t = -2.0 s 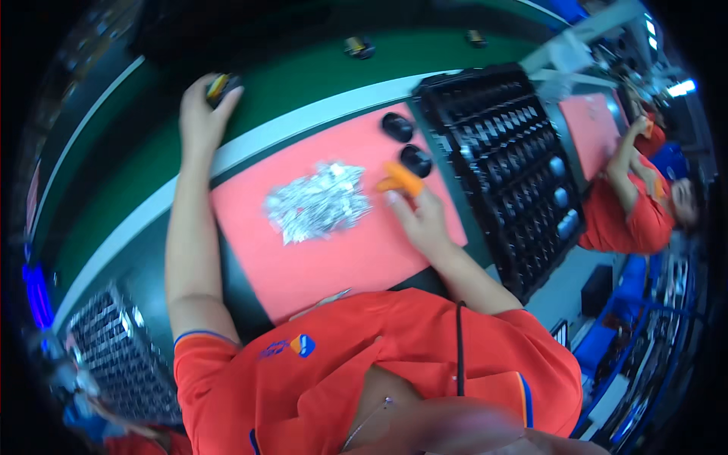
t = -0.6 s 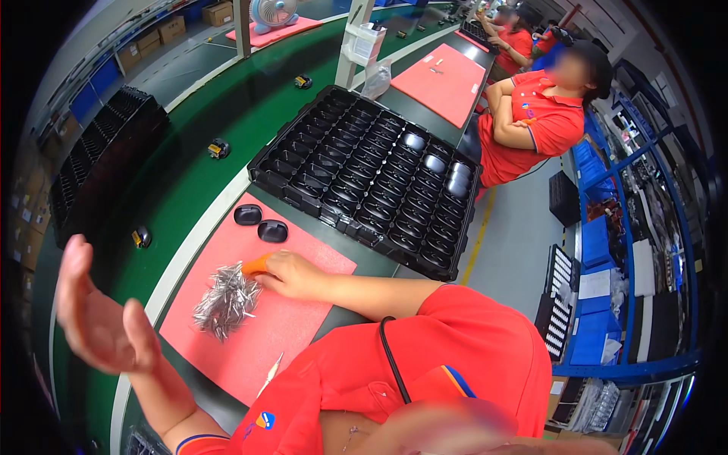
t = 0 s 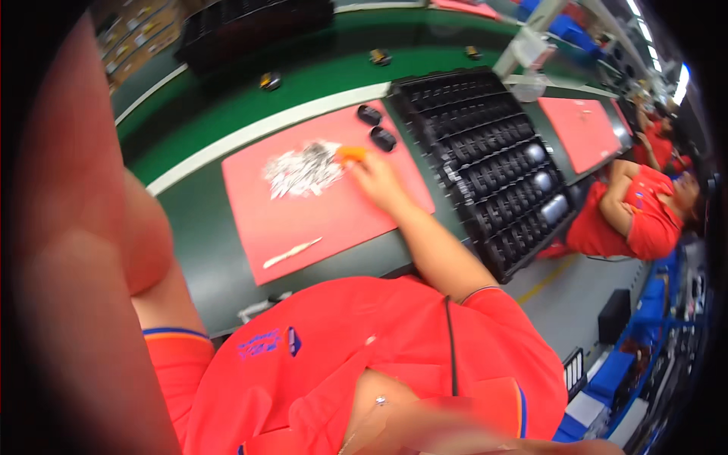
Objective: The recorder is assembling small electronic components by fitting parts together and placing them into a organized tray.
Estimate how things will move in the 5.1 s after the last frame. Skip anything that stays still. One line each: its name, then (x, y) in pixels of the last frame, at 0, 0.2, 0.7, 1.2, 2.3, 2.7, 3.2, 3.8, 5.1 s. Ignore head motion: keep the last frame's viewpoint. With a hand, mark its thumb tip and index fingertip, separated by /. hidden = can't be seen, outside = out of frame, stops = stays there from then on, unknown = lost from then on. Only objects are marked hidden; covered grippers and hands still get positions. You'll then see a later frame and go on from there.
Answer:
right hand: (348, 162)/(344, 154) (347, 165)/(342, 154) (350, 163)/(345, 152) (351, 174)/(345, 162) (344, 185)/(343, 170) (463, 152)/(464, 143) (531, 132)/(534, 133) (523, 138)/(531, 140) (384, 203)/(381, 186)

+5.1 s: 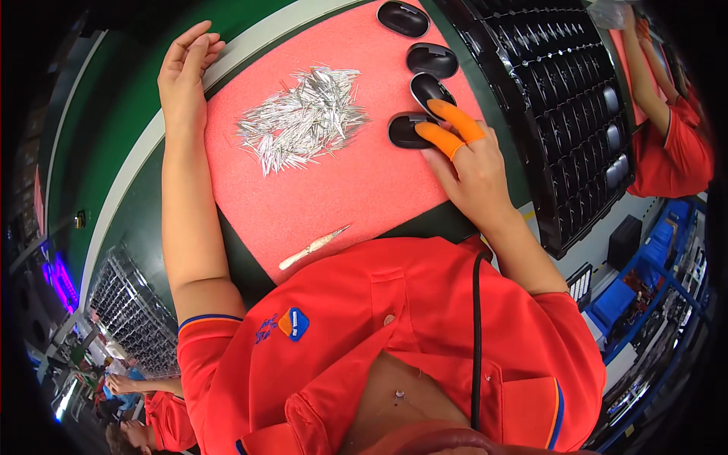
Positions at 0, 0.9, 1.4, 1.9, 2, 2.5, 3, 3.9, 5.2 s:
black module with yellow battery: (81, 217) (81, 217) (81, 217) (90, 175) (93, 162) (148, 56) (344, 60) (337, 59) (280, 39)
black oval case shell: (432, 96) (429, 106) (453, 103) (463, 107) (444, 103) (460, 81) (395, 38) (363, 48) (306, 36)
left hand: (203, 38)/(209, 25) (204, 36)/(210, 24) (214, 34)/(219, 20) (86, 178)/(84, 175) (81, 216)/(76, 210) (133, 67)/(140, 47) (333, 63)/(341, 38) (328, 62)/(336, 35) (290, 38)/(312, 17)
right hand: (432, 151)/(429, 130) (457, 108)/(458, 87) (470, 105)/(472, 87) (470, 113)/(467, 87) (453, 113)/(449, 85) (477, 94)/(471, 65) (416, 63)/(416, 24) (378, 72)/(391, 34) (398, 83)/(402, 74)

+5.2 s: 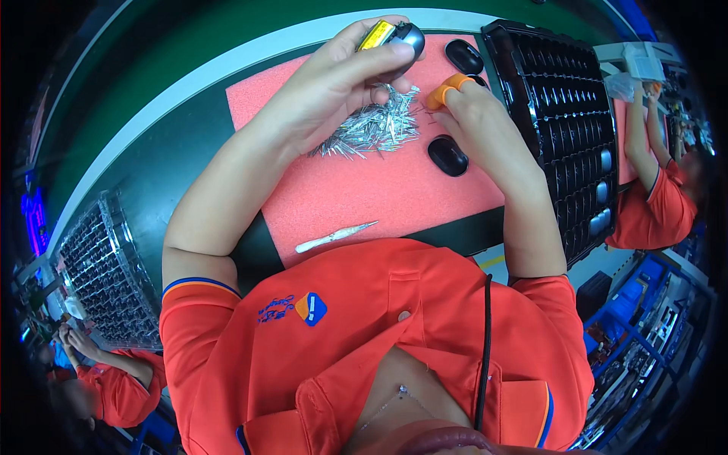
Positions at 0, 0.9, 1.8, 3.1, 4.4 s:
black module with yellow battery: (380, 39) (410, 78) (408, 78) outside outside
black oval case shell: (404, 45) (417, 93) (422, 93) outside outside
black oval case shell: (448, 155) (448, 155) (448, 155) (448, 156) (424, 66)
left hand: (400, 43)/(406, 31) (439, 119)/(433, 48) (435, 121)/(436, 53) outside outside
right hand: (444, 110)/(449, 103) (482, 96)/(484, 73) (453, 105)/(460, 76) (465, 156)/(464, 139) (452, 59)/(422, 56)

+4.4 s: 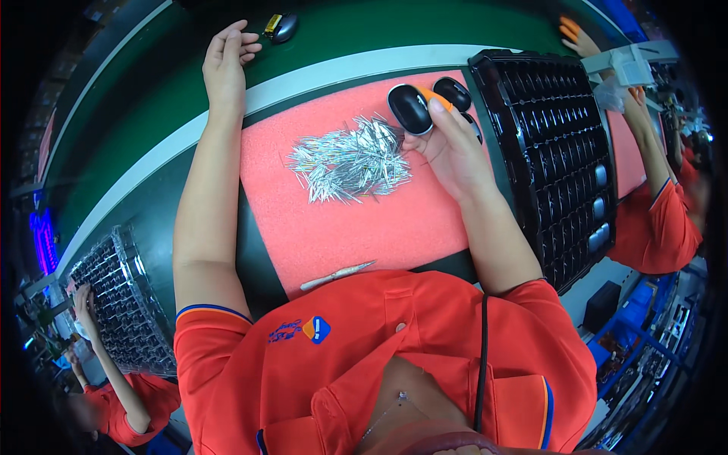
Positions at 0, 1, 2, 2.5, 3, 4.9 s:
black oval case shell: (411, 109) (442, 182) (412, 126) (401, 120) (396, 124) hidden
left hand: (234, 32)/(244, 22) (250, 29)/(255, 21) unknown
right hand: (438, 99)/(411, 98) (450, 194)/(447, 167) (425, 138)/(411, 110) (423, 118)/(401, 101) (410, 120)/(390, 103) unknown

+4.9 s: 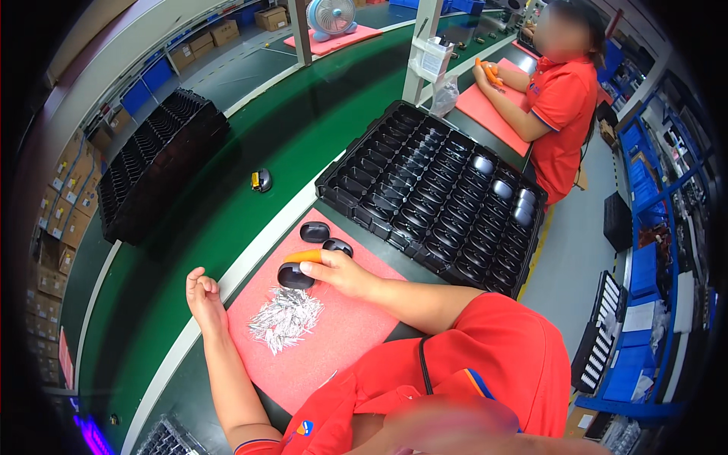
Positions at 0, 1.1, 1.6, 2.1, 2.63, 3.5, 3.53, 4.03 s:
black oval case shell: hidden (317, 254) (317, 250) (317, 252) (315, 252) (313, 265) (314, 265) (307, 269)
left hand: (203, 278)/(200, 269) (212, 271)/(210, 257) (213, 269)/(213, 257) (214, 268)/(215, 257) (213, 268)/(214, 257) (208, 275)/(208, 266) stops

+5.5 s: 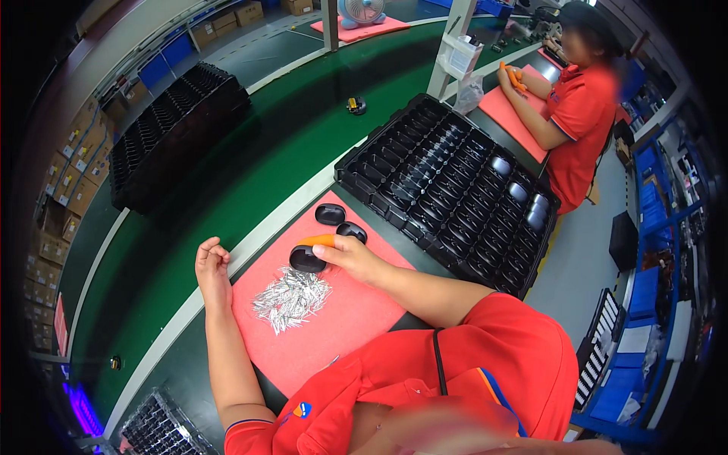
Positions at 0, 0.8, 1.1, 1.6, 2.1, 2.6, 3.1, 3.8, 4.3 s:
black module with yellow battery: (115, 363) (115, 363) (115, 363) (121, 330) (136, 278) (245, 253) (242, 244) (282, 250) (291, 260)
black oval case shell: (308, 258) (311, 258) (325, 245) (321, 255) (320, 244) (315, 248) (315, 250) (331, 224) (304, 243)
left hand: (217, 248)/(216, 239) (221, 245)/(223, 235) (180, 254)/(178, 240) (123, 355)/(116, 346) (134, 275)/(139, 269) (242, 256)/(242, 232) (238, 248)/(237, 229) (273, 246)/(283, 234) (288, 258)/(295, 247)
right hand: (314, 249)/(301, 246) (317, 250)/(308, 246) (335, 234)/(326, 238) (328, 247)/(317, 241) (333, 230)/(321, 236) (326, 237)/(313, 234) (323, 239)/(309, 236) (338, 216)/(330, 209) (314, 256)/(309, 230)

